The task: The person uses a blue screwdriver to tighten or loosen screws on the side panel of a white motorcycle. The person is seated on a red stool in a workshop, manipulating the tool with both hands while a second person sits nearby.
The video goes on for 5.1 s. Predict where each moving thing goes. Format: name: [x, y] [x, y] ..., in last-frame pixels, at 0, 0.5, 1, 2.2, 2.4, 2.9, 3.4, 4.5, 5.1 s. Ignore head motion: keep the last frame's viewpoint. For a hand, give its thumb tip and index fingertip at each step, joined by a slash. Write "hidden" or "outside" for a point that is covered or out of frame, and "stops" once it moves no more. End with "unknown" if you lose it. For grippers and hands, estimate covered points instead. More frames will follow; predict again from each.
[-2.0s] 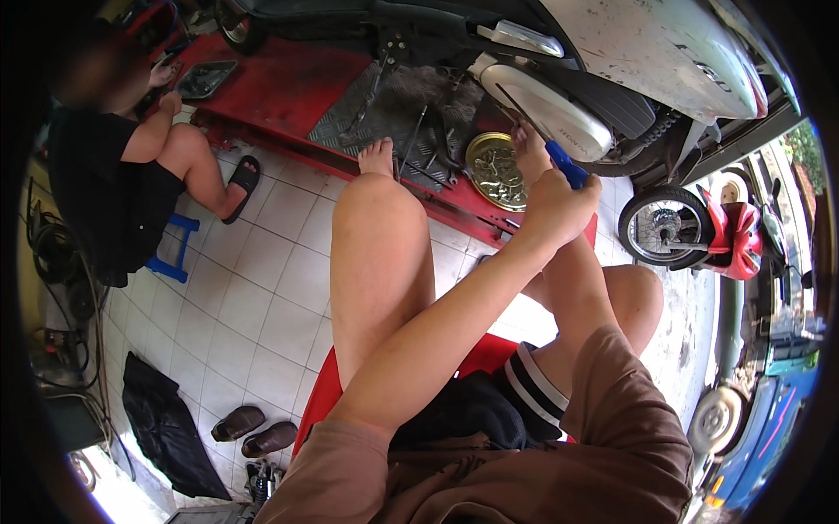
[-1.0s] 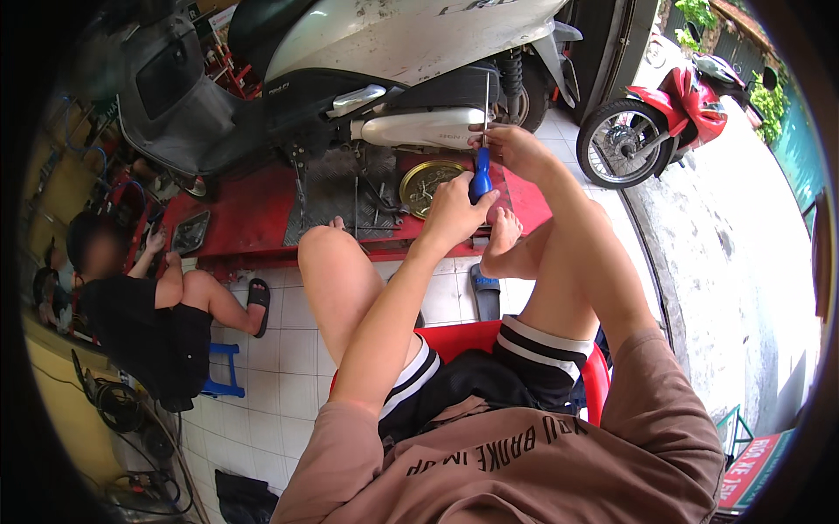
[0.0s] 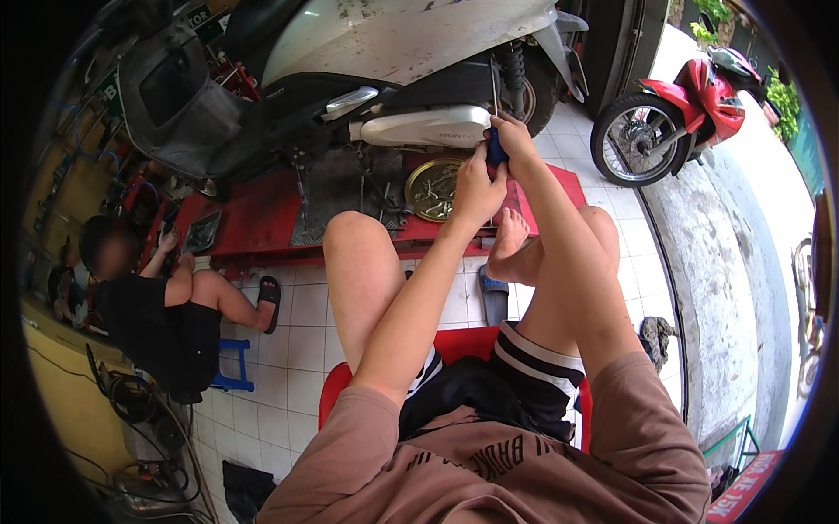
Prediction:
blue-handled screwdriver: [496, 131] [490, 133] [492, 130] [519, 103] [515, 105] [494, 91] [501, 107] [505, 109] [512, 122]
left hand: [503, 163]/[491, 140] [496, 167]/[484, 141] [494, 160]/[482, 140] [522, 106]/[524, 124] [526, 123]/[506, 130] [508, 105]/[488, 130] [521, 128]/[491, 124] [524, 154]/[505, 145] [525, 144]/[505, 144]
right hand: [490, 116]/[484, 112] [487, 121]/[479, 118] [490, 117]/[480, 117] [521, 100]/[498, 102] [512, 100]/[497, 103] [504, 94]/[488, 99] [507, 97]/[500, 108] [515, 110]/[521, 125] [512, 107]/[513, 118]

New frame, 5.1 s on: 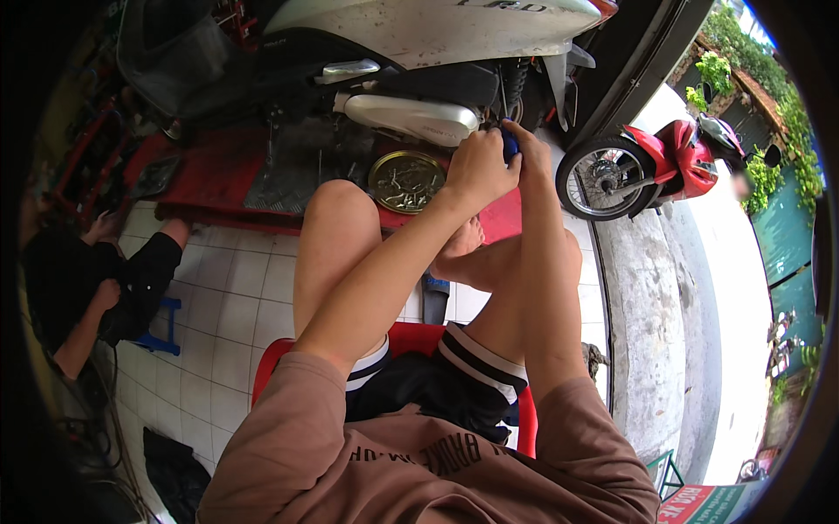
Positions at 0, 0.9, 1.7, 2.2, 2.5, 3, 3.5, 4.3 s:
blue-handled screwdriver: [507, 132] [509, 115] stops
left hand: [517, 155]/[497, 151] [520, 149]/[498, 136] [518, 139]/[494, 139] [514, 132]/[491, 147] [522, 142]/[495, 134] [514, 133]/[490, 147] [509, 125]/[494, 141] [515, 135]/[489, 140]
right hand: [510, 118]/[507, 129] [517, 118]/[501, 119] stops

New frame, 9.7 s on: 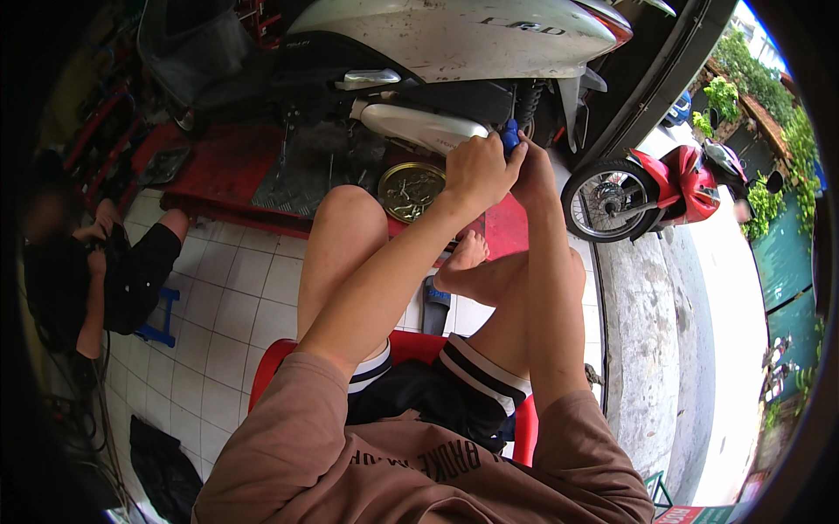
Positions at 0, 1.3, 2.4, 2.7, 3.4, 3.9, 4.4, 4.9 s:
blue-handled screwdriver: [511, 127] [514, 128] [511, 136] [516, 140] hidden hidden [483, 157] [470, 167]
left hand: [522, 150]/[494, 157] [522, 149]/[495, 162] [521, 162]/[503, 148] [530, 174]/[509, 155] [487, 213]/[480, 207] [473, 187]/[468, 193] [500, 214]/[494, 200] [482, 213]/[479, 205]
right hand: [521, 130]/[505, 133] [521, 132]/[507, 134] [518, 90]/[523, 90] [525, 89]/[534, 88] [459, 196]/[465, 205] [454, 175]/[449, 183] [477, 119]/[464, 118] [466, 140]/[457, 139]

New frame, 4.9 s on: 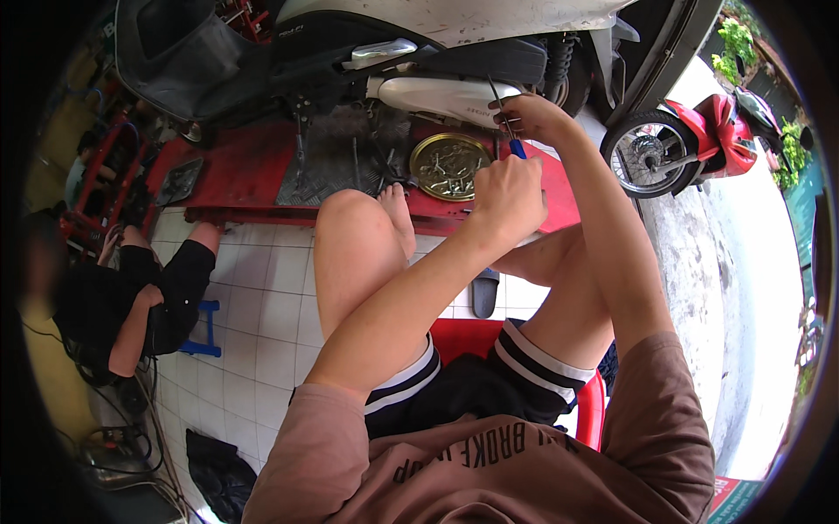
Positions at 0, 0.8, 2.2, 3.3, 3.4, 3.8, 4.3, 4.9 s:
blue-handled screwdriver: [513, 138] [515, 133] [546, 134] [549, 133] [551, 132] [551, 127] [545, 127] [514, 133]
left hand: [534, 191]/[529, 183] [539, 188]/[531, 169] [557, 181]/[554, 162] [562, 185]/[557, 164] [564, 184]/[559, 163] [563, 183]/[560, 162] [560, 186]/[555, 166] [562, 187]/[558, 179]
right hand: [501, 107]/[491, 107] [505, 104]/[498, 104] [539, 107]/[535, 109] [541, 101]/[536, 103] [542, 99]/[536, 101] [546, 89]/[541, 94] [538, 90]/[531, 94] [510, 123]/[502, 125]

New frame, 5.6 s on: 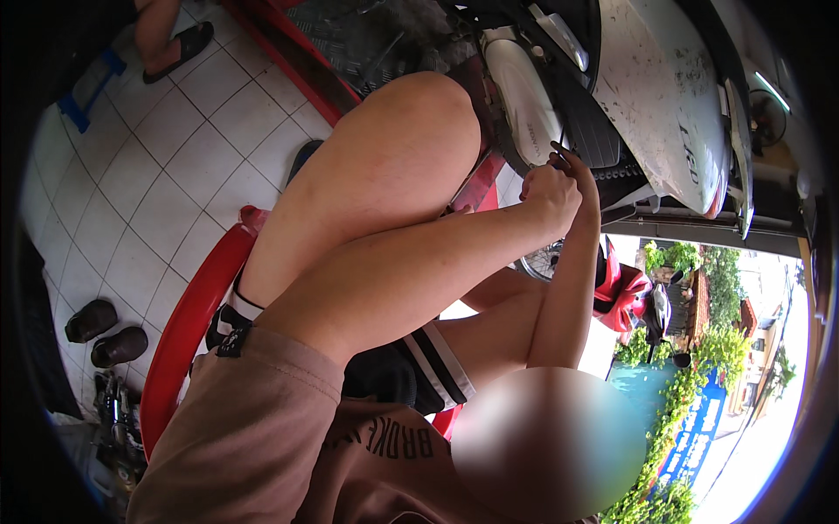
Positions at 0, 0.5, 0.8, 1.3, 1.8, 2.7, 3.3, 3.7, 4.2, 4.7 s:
blue-handled screwdriver: [558, 157] [556, 152] [555, 154] [552, 152] [546, 143] [541, 140] [536, 143] [533, 145] [534, 149] [541, 152]
left hand: [546, 214]/[546, 207] [546, 212]/[547, 207] [546, 207]/[545, 203] [543, 203]/[543, 200] [538, 191]/[539, 180] [533, 190]/[534, 181] [528, 192]/[525, 184] [523, 195]/[522, 187] [524, 197]/[522, 189] [540, 202]/[539, 195]
right hand: [559, 153]/[549, 144] [556, 151]/[545, 142] [556, 149]/[546, 139] [554, 142]/[545, 133] [557, 140]/[545, 136] [555, 140]/[544, 132] [548, 142]/[535, 139] stops

